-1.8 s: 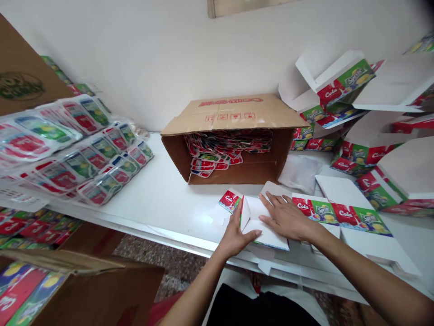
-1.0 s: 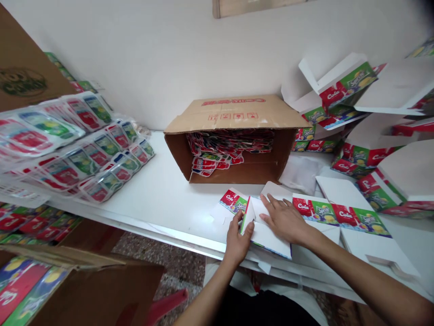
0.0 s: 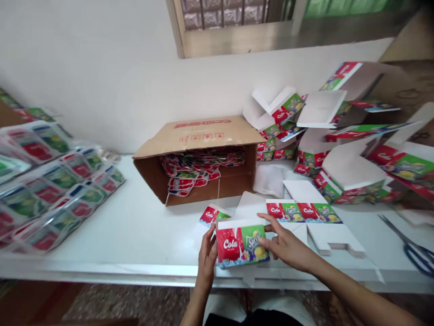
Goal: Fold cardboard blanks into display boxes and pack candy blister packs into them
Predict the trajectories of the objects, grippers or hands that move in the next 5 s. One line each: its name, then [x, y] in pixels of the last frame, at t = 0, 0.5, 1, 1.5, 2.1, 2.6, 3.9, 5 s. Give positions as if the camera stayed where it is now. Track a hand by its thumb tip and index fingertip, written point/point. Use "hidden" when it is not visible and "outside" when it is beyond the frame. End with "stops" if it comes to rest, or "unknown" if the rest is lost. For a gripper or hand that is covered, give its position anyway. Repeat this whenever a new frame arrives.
red and green Cola/Sprite display box: [242, 243] [390, 94] [386, 108] stops
red and green Cola/Sprite display box: [224, 216] [224, 216] [238, 225] [236, 233] [224, 218] [219, 219] [240, 212] [242, 214]
left hand: [216, 243]/[215, 225] [234, 235]/[230, 221] [248, 271]/[239, 235] [241, 282]/[246, 254] [210, 249]/[203, 234] [219, 222]/[213, 207] [245, 242]/[248, 225] [247, 243]/[252, 228]
right hand: [261, 237]/[259, 212] [399, 136]/[395, 135] [322, 171]/[322, 166] [257, 254]/[253, 235] [254, 230]/[244, 221] [247, 237]/[237, 224] [252, 222]/[259, 232] [249, 205]/[253, 200]

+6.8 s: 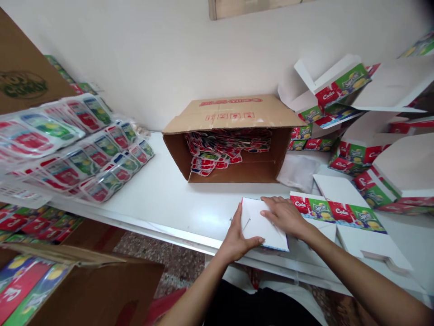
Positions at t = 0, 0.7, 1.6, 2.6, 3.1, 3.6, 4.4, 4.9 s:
red and green Cola/Sprite display box: [263, 225] [264, 225] [269, 223] [265, 206] outside outside stops
red and green Cola/Sprite display box: [333, 212] [333, 212] [333, 212] [333, 212] [333, 212] [333, 212] [332, 213] [318, 221]
left hand: [263, 241]/[241, 202] [261, 239]/[241, 211] [241, 281]/[234, 245] [249, 212]/[242, 202] [246, 220]/[242, 211] [247, 222]/[245, 214] [258, 228]/[258, 220] [288, 217]/[279, 216]
right hand: [264, 210]/[262, 199] [263, 207]/[263, 193] [291, 300]/[276, 291] [288, 243]/[285, 234] outside outside [312, 241]/[321, 218] [303, 250]/[301, 219]

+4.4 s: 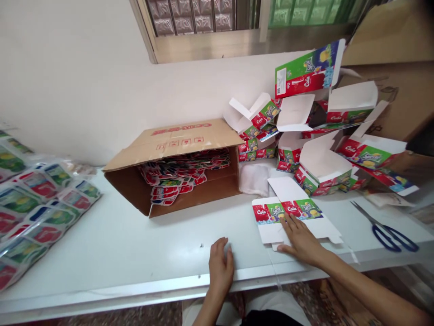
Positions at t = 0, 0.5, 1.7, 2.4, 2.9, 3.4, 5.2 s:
red and green Cola/Sprite display box: [288, 212] [275, 224] [219, 233] [220, 230] [227, 230] [223, 223] [225, 231]
left hand: [228, 250]/[228, 241] [248, 230]/[243, 230] [197, 207]/[205, 191] [223, 259]/[228, 240] [217, 262]/[222, 255] [238, 258]/[229, 235] [233, 262]/[236, 245]
right hand: [279, 245]/[281, 219] [270, 258]/[263, 227] [237, 218]/[231, 201] [247, 222]/[243, 215] [250, 219]/[247, 208] [243, 222]/[240, 211] [232, 222]/[239, 207]

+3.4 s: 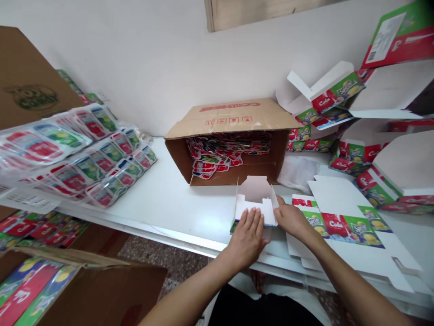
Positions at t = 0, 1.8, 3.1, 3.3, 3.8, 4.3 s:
red and green Cola/Sprite display box: [256, 205] [258, 212] [257, 214] [257, 214] [254, 214] [259, 218]
left hand: [270, 240]/[264, 217] [264, 241]/[269, 228] [257, 226]/[263, 216] [256, 225]/[263, 215] [239, 206]/[229, 194] [239, 200]/[239, 194]
right hand: [278, 209]/[275, 198] [267, 206]/[275, 194] [265, 206]/[271, 192] [264, 208]/[269, 195] [264, 213]/[270, 197] [271, 215]/[277, 199]

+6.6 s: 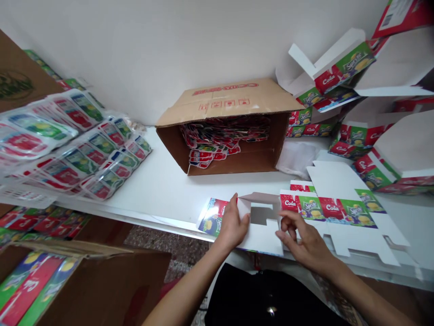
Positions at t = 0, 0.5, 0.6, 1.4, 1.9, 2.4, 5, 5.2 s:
red and green Cola/Sprite display box: [259, 224] [257, 222] [257, 224] [257, 224] [258, 241] [255, 241] outside outside
left hand: [248, 215]/[238, 193] [249, 218]/[254, 213] [252, 223]/[255, 223] [257, 231]/[270, 215] [260, 246]/[270, 237] [244, 252]/[242, 233] [268, 195]/[266, 187] [256, 224]/[258, 216]
right hand: [280, 229]/[277, 214] [270, 220]/[282, 200] [269, 220]/[282, 198] [268, 219]/[277, 199] [273, 217]/[263, 204] [262, 232]/[256, 213] outside outside

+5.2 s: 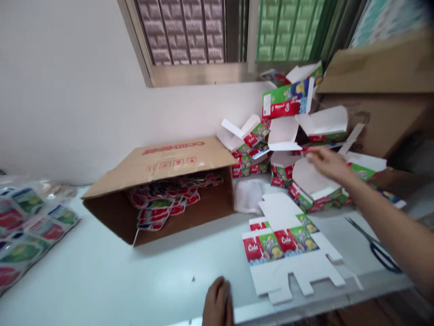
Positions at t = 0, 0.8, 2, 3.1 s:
red and green Cola/Sprite box blank: [279, 244] [266, 272] [223, 292] [227, 261]
left hand: [227, 302]/[228, 287] [233, 260]/[228, 263] [187, 294]/[196, 262] [231, 303]/[236, 278]
right hand: [306, 160]/[307, 156] [273, 285]/[264, 245] [249, 274]/[245, 271] [240, 239]/[243, 230]

